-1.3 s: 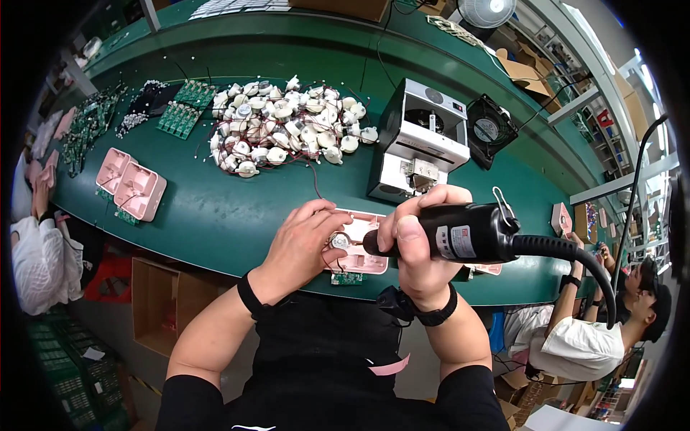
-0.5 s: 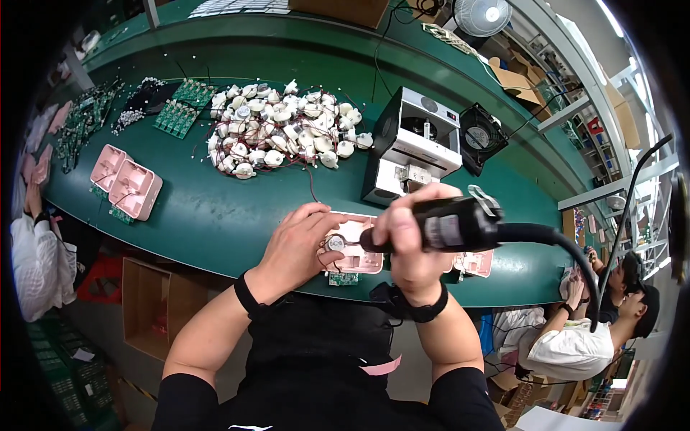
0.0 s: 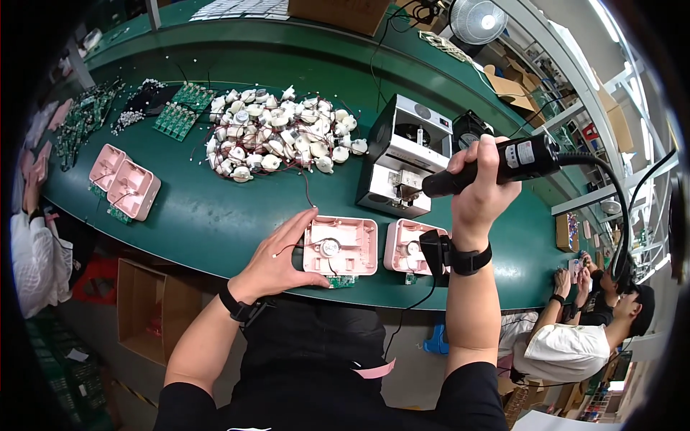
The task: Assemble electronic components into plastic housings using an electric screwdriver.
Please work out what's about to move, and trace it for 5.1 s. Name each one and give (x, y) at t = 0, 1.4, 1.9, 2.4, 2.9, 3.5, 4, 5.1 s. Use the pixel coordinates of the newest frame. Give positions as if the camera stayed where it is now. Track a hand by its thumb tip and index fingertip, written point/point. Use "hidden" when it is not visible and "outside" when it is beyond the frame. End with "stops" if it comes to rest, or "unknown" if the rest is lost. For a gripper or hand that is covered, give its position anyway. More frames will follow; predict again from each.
black electric screwdriver: (496, 165) (409, 253) (456, 336) (492, 355) (487, 355) (454, 309) (507, 245) (528, 263)
pink plastic housing: (341, 246) (334, 247) (391, 251) (481, 256) (502, 250) stops
pink plastic housing: (413, 247) (413, 247) (413, 247) (503, 259) (527, 260) stops
pink plastic housing: (471, 264) (471, 264) (471, 264) (547, 270) stops
pink plastic housing: (134, 190) (134, 190) (134, 190) (134, 190) (134, 190) (137, 195) (253, 227) (387, 252)
pink plastic housing: (108, 167) (108, 167) (108, 167) (108, 167) (108, 167) (106, 174) (185, 217) (308, 236)
small white motor with wires: (329, 248) (329, 248) (377, 251) (475, 253) hidden hidden hidden hidden
left hand: (327, 286)/(315, 210) (331, 281)/(318, 210) (365, 285)/(361, 214) (456, 275)/(458, 221) (436, 281)/(439, 234) (117, 192)/(113, 186) (216, 234)/(205, 235) (322, 177)/(324, 155)
right hand: (485, 139)/(483, 143) (378, 244)/(404, 219) (430, 329)/(451, 317) (486, 341)/(496, 340) (486, 339)/(491, 337) (448, 292)/(454, 285) (504, 222)/(515, 210) (522, 245)/(532, 225)

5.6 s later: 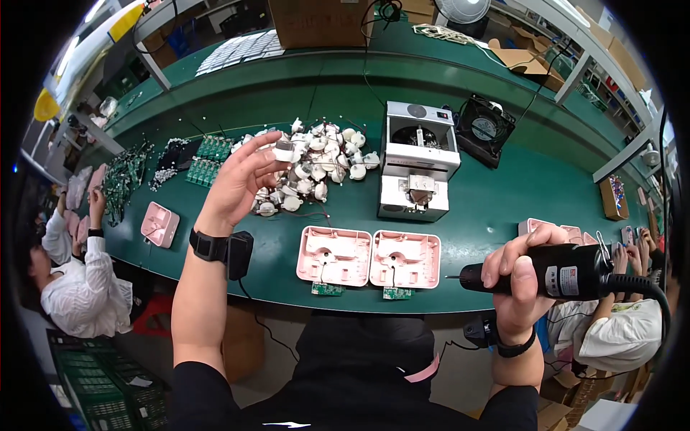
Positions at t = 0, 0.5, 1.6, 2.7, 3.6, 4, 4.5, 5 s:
black electric screwdriver: (536, 273) (537, 283) (534, 302) (452, 238) (475, 192) (431, 234) (420, 232) (477, 151)
pink plastic housing: (405, 260) (405, 260) (409, 257) (400, 257) (401, 255) (395, 259) (392, 256) (418, 256)
small white motor with wires: (284, 152) (290, 168) (409, 253) (386, 251) (372, 262) stops
left hand: (276, 157)/(284, 139) (292, 182)/(297, 160) (390, 266)/(403, 244) (392, 264)/(398, 248) (376, 296)/(380, 232) (386, 289)/(387, 236) (388, 285)/(385, 236) (403, 287)/(405, 234)
right hand: (516, 260)/(535, 234) (517, 271)/(532, 245) (511, 295)/(531, 265) (411, 230)/(429, 215) (449, 168)/(458, 158) (399, 225)/(419, 203) (385, 227)/(404, 210) (462, 124)/(465, 126)

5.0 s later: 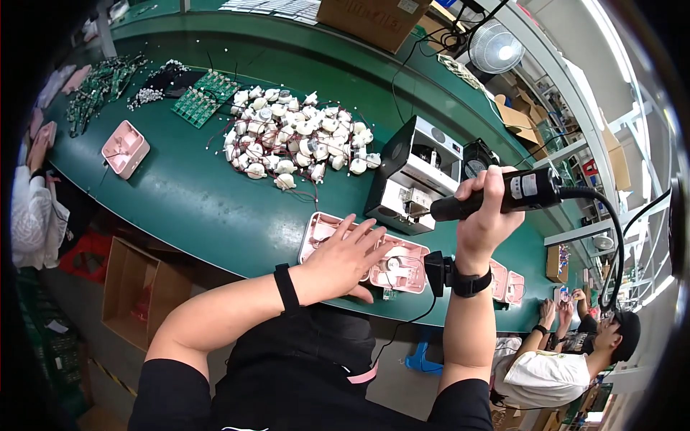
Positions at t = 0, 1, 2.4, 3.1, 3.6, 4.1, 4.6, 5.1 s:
black electric screwdriver: (496, 195) (494, 265) (499, 300) (493, 307) (494, 313) (492, 310) (437, 251) (405, 234)
pink plastic housing: (332, 242) (332, 242) (332, 242) (332, 242) (347, 249) (347, 248) (348, 248) (340, 246)
small white motor with wires: (256, 170) (255, 181) (271, 232) (268, 248) (325, 252) (329, 247) stops
left hand: (372, 290)/(389, 241) (260, 193)/(260, 180) (268, 227)/(276, 219) (263, 235)/(280, 229) (327, 267)/(329, 244) (331, 263)/(336, 241) (328, 259)/(340, 234) (327, 260)/(337, 235)
right hand: (494, 170)/(493, 171) (494, 248)/(502, 228) (499, 296)/(506, 267) (492, 304)/(503, 273) (492, 313)/(502, 282) (482, 312)/(495, 278) (399, 236)/(426, 218) (358, 223)/(383, 207)

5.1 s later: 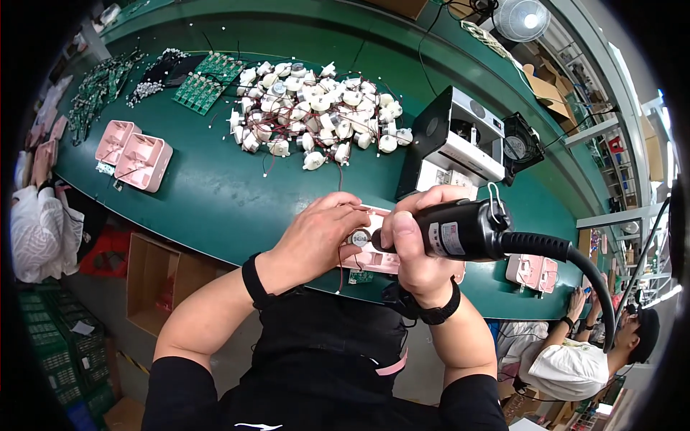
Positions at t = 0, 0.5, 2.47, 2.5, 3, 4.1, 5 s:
black electric screwdriver: (447, 231) (539, 246) (500, 318) (501, 324) (483, 316) (522, 311) (492, 310)
pink plastic housing: (436, 253) (436, 253) (436, 253) (436, 253) (493, 274) (543, 263) (552, 287)
pink plastic housing: (371, 239) (371, 238) (367, 237) (367, 238) (444, 260) (513, 242) (524, 260)
pink plastic housing: (143, 163) (143, 163) (143, 163) (143, 163) (143, 163) (143, 163) (189, 167)
small white motor with wires: (430, 255) (430, 255) (430, 255) (430, 255) (486, 274) (539, 263) hidden
small white motor with wires: (360, 237) (356, 238) (356, 238) (356, 238) (422, 254) (508, 241) hidden
left hand: (356, 251)/(366, 223) (354, 261)/(357, 204) (345, 276)/(332, 203) (346, 277)/(333, 206) (401, 287)/(392, 233) (476, 268)/(486, 240) (176, 157)/(166, 129)
right hand: (392, 218)/(421, 198) (541, 218)/(545, 198) (510, 327)/(524, 285) (501, 330)/(518, 293) (477, 302)/(482, 303) (518, 298)/(520, 300) (471, 301)/(477, 301)

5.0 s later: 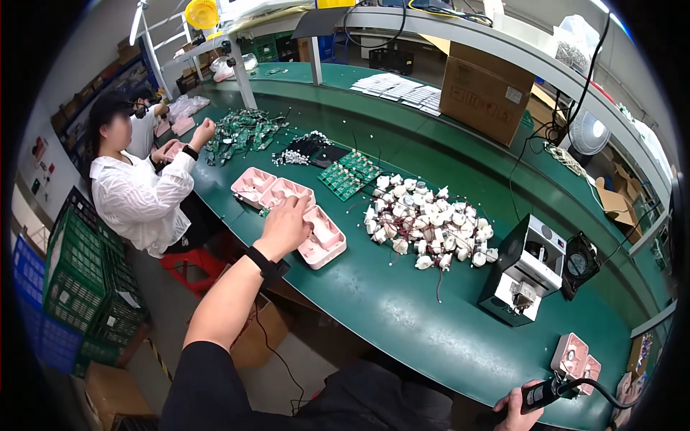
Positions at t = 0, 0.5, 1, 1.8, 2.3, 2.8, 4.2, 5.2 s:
black electric screwdriver: (534, 398) (533, 401) (507, 401) (492, 388) (507, 395) (517, 396) (531, 406) (517, 400)
pink plastic housing: (318, 237) (322, 230) (331, 241) (469, 336) (480, 350) (494, 354) (499, 351) (499, 351)
pink plastic housing: (287, 197) (286, 200) (293, 212) (428, 308) (441, 328) (452, 328) stops
pink plastic housing: (253, 186) (253, 186) (258, 194) (384, 283) (402, 298) (413, 299) (398, 301) (398, 301)
small white motor with wires: hidden hidden hidden hidden hidden hidden (350, 243) (455, 412)
left hand: (308, 224)/(306, 199) (296, 205)/(286, 191) (263, 210)/(266, 204) (385, 313)/(387, 302) (398, 336)/(397, 329) (408, 325)/(411, 311) (347, 245)/(353, 231) (449, 417)/(465, 402)
right hand: (517, 389)/(522, 390) (513, 392)/(518, 394) (494, 388)/(501, 387) (479, 377)/(486, 371) (496, 384)/(503, 377) (508, 386)/(514, 380) (521, 397)/(534, 386) (490, 400)/(494, 386)

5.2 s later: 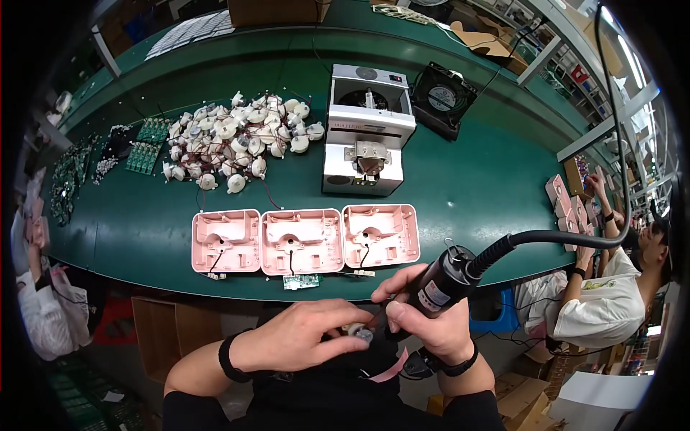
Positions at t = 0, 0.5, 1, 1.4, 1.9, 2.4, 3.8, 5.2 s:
black electric screwdriver: (429, 295) (468, 305) (522, 274) (548, 214) (457, 108) (487, 207) (453, 146) (487, 265)
pink plastic housing: (381, 235) (381, 235) (385, 235) (384, 233) (384, 233) (381, 232) (367, 232) (355, 232)
small white motor with wires: (361, 334) (388, 287) (374, 242) (373, 240) (371, 238) (366, 236) stops
left hand: (358, 342)/(368, 316) (375, 302)/(381, 277) (361, 256)/(370, 235) (362, 248)/(373, 227) (363, 247)/(369, 230) (356, 254)/(366, 240) (352, 270)/(349, 219) (205, 182)/(199, 174)
right hand: (387, 309)/(385, 288) (411, 330)/(409, 289) (490, 269)/(503, 224) (517, 196)/(525, 172) (418, 82)/(423, 86) (459, 185)/(467, 164) (428, 113)/(431, 108) (493, 271)/(495, 217)

